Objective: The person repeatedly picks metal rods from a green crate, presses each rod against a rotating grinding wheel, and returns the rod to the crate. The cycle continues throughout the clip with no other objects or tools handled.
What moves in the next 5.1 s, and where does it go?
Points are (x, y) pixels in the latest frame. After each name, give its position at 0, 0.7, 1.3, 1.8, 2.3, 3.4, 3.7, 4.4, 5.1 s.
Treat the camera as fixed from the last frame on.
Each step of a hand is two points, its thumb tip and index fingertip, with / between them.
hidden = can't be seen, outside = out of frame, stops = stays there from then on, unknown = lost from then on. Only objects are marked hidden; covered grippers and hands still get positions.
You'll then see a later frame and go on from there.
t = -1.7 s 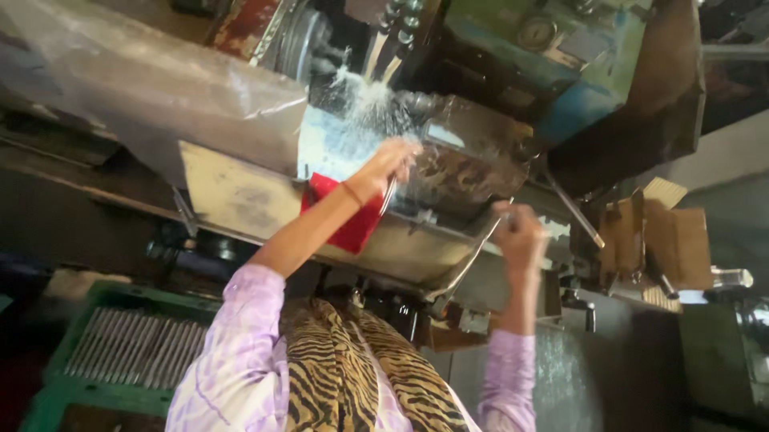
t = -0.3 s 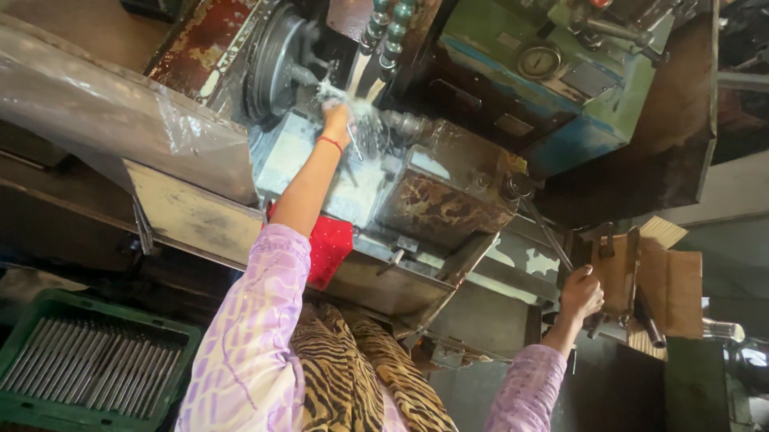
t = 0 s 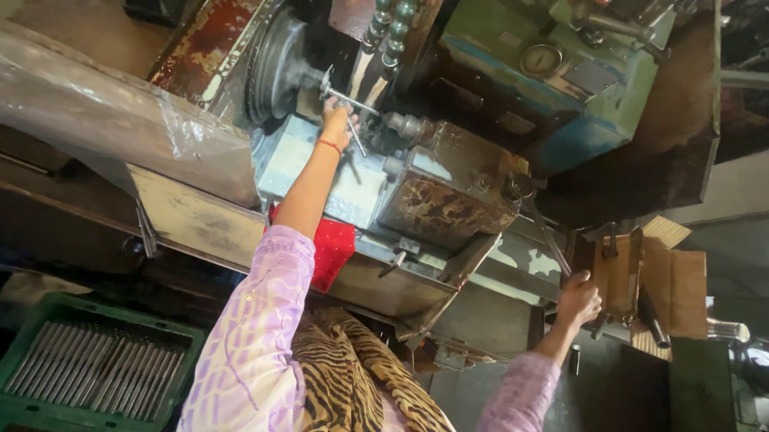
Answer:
steel rod: (353, 102) (369, 106) (338, 103) (338, 104) (339, 105) (340, 105) (343, 105) (344, 104) (333, 178)
steel rod: (354, 134) (377, 108) (353, 104) (353, 101) (355, 104) (354, 102) (356, 102) (356, 102) (347, 105)
metal ring clamp with screw: (326, 83) (343, 82) (314, 92) (312, 93) (314, 96) (314, 96) (315, 95) (315, 94) (325, 135)
metal ring clamp with screw: hidden (358, 84) (326, 90) (325, 88) (326, 89) (329, 89) (330, 88) (328, 88) (302, 104)
long steel lever: (550, 241) (553, 236) (552, 236) (553, 241) (559, 254) stops
left hand: (353, 94)/(342, 84) (378, 89)/(360, 74) (349, 88)/(325, 76) (348, 87)/(318, 77) (348, 83)/(322, 75) (352, 84)/(324, 74) (352, 82)/(326, 74) (350, 79)/(325, 73) (336, 142)/(338, 164)
right hand: (588, 265)/(580, 282) (599, 261)/(585, 277) (595, 265)/(582, 273) (583, 278)/(578, 293) (570, 289)/(596, 291) (573, 286)/(585, 292) (573, 283)/(584, 286) (574, 278)/(587, 280) (452, 372)/(444, 369)

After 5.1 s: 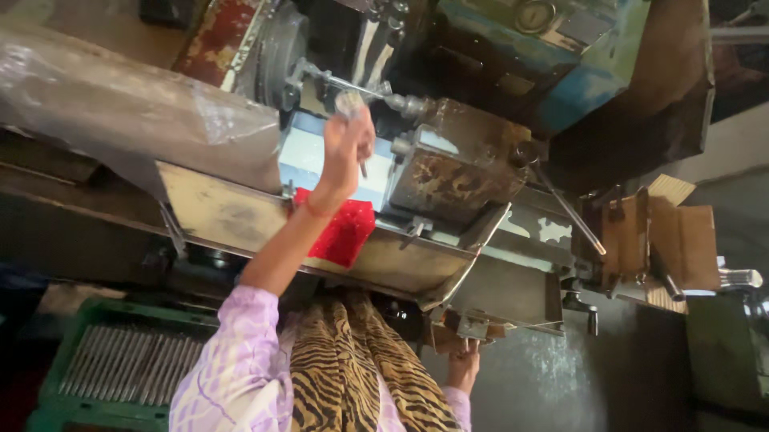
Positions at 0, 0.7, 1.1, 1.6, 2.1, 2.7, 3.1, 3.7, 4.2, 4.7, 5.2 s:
steel rod: (358, 144) (284, 297) (283, 346) (330, 361) (356, 396) (272, 350) (231, 391) outside outside outside hidden
metal ring clamp with screw: (348, 104) (256, 295) (264, 325) (301, 345) (325, 380) (253, 356) (228, 390) outside outside outside outside
small flat metal gauge: hidden (355, 261) (318, 308) (345, 327) (368, 335) (393, 307) (433, 241) hidden hidden hidden hidden
left hand: (359, 110)/(361, 131) (250, 267)/(252, 257) (266, 326)/(274, 313) (300, 317)/(305, 306) (320, 379)/(334, 365) (237, 338)/(244, 334) (248, 375)/(240, 375) outside outside outside/(80, 426) outside
right hand: (478, 333)/(470, 331) (334, 277)/(334, 275) (295, 325)/(307, 331) (342, 360)/(335, 364) (369, 369)/(370, 380) (402, 347)/(392, 342) (418, 273)/(428, 273) outside outside outside outside

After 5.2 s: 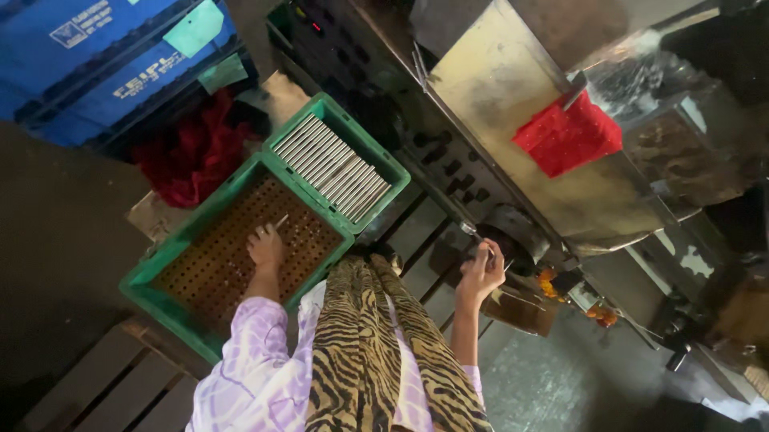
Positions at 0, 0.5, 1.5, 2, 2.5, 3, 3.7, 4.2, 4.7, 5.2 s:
steel rod: hidden hidden hidden hidden hidden hidden hidden hidden (696, 17) (681, 23)
steel rod: (272, 229) (382, 197) (525, 222) (509, 245) (558, 226) (539, 222) (546, 167) (636, 72) (626, 61) (631, 59)
metal ring clamp with screw: (470, 229) (456, 205) (568, 233) (595, 239) (621, 233) (621, 201) (643, 139) (675, 27) (675, 21) (675, 16)
long steel lever: outside outside outside outside outside outside outside outside (765, 224) (765, 224)
thin metal pin: hidden hidden hidden (603, 302) (626, 296) (629, 273) hidden hidden hidden hidden
left hand: (273, 216)/(267, 215) (401, 198)/(401, 191) (599, 254)/(595, 237) (625, 249)/(613, 248) (653, 251)/(640, 243) (657, 212)/(644, 209) (663, 147)/(653, 149) (720, 19)/(712, 19) (703, 10)/(696, 1) (702, 14)/(694, 1)
right hand: (485, 243)/(485, 239) (479, 224)/(478, 216) (595, 243)/(572, 252) (613, 258)/(618, 257) (648, 261)/(638, 256) (632, 253)/(637, 255) (656, 182)/(655, 199) outside outside outside

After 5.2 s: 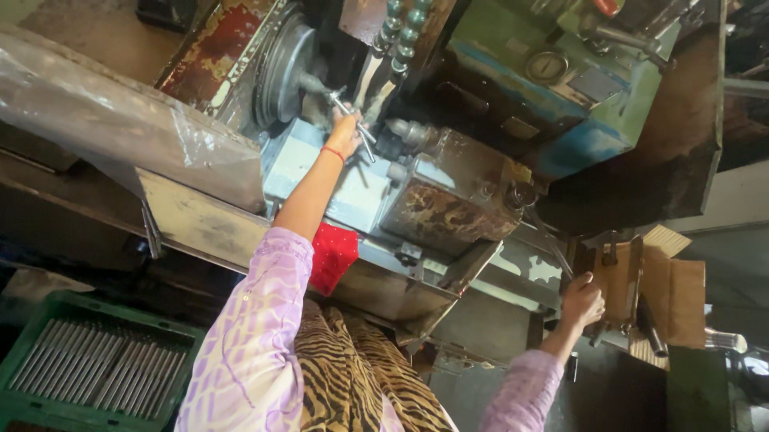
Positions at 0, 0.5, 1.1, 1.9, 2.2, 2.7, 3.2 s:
steel rod: (353, 119) (376, 118) (349, 126) (355, 99) (297, 198) (262, 323) (263, 389)
steel rod: (363, 139) (387, 118) (359, 121) (360, 111) (360, 111) (360, 111) hidden
metal ring clamp with screw: (350, 110) (368, 92) (334, 107) (321, 106) (316, 105) (316, 105) hidden
metal ring clamp with screw: (334, 97) (354, 94) (324, 111) (331, 60) (298, 182) (245, 321) (260, 389)
long steel lever: (552, 244) (551, 247) (546, 249) (561, 260) stops
left hand: (364, 107)/(354, 96) (389, 108)/(369, 87) (360, 114)/(335, 99) (356, 70)/(349, 73) (322, 193)/(320, 197) (272, 320)/(258, 329) (284, 377)/(260, 389)
right hand: (590, 267)/(583, 286) (593, 269)/(585, 285) (586, 278)/(577, 292) (501, 364)/(489, 361) (445, 377)/(438, 371) (327, 350)/(313, 351) (310, 377)/(296, 379)

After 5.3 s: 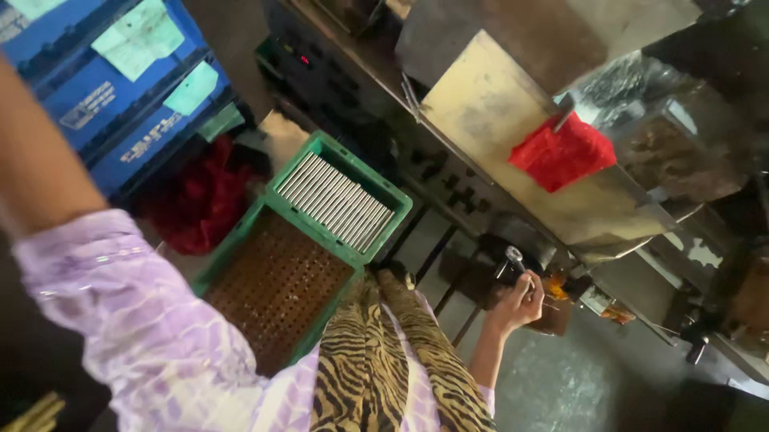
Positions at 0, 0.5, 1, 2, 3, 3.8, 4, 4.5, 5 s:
steel rod: hidden hidden hidden (607, 314) (665, 310) (600, 256) (602, 241) (623, 227) (690, 196)
metal ring clamp with screw: (514, 256) (513, 258) (510, 252) (604, 310) (647, 299) (630, 230) (628, 219) (628, 217) (687, 194)
thin metal pin: hidden hidden (538, 311) hidden (634, 323) (636, 298) (634, 295) (645, 286) hidden
right hand: (526, 277)/(527, 273) (522, 278)/(526, 275) (522, 272)/(524, 268) (621, 311)/(614, 317) (683, 307)/(671, 298) (636, 255)/(647, 258) (636, 245)/(642, 246) (635, 243)/(639, 246) (676, 224)/(689, 217)

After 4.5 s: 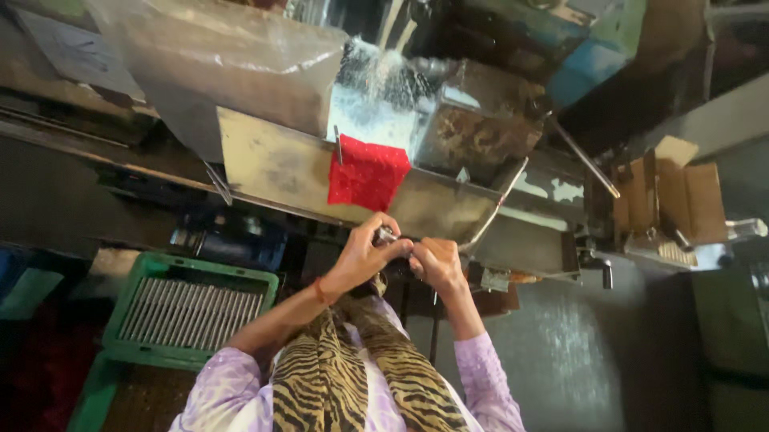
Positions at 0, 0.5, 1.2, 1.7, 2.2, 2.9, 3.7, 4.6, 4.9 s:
steel rod: hidden hidden hidden hidden hidden (397, 51) (395, 54) (384, 38) (383, 46)
steel rod: (381, 250) (418, 203) (400, 84) (392, 89) (390, 87) (397, 80) (396, 64) (386, 47) (384, 49)
metal ring clamp with screw: hidden hidden hidden hidden hidden (379, 28) (373, 35) (361, 30) (364, 33)
metal ring clamp with screw: (386, 235) (425, 197) hidden hidden hidden (383, 52) (373, 48) (360, 39) (357, 40)
long steel lever: (585, 156) (585, 156) (581, 151) (576, 147) (575, 146) (575, 145) (574, 142) (575, 145) (587, 156)
left hand: (408, 245)/(395, 235) (452, 196)/(443, 188) (406, 32)/(403, 37) (396, 34)/(391, 35) (395, 33)/(388, 32) (404, 27)/(394, 23) (405, 34)/(386, 26) (392, 22)/(367, 15) (383, 10)/(364, 13)
right hand: (406, 256)/(417, 254) (444, 215)/(452, 203) (612, 138)/(614, 159) (618, 140)/(613, 162) (619, 140)/(613, 163) (620, 140)/(614, 160) (619, 139)/(613, 157) (610, 147)/(604, 164) (615, 176)/(603, 183)

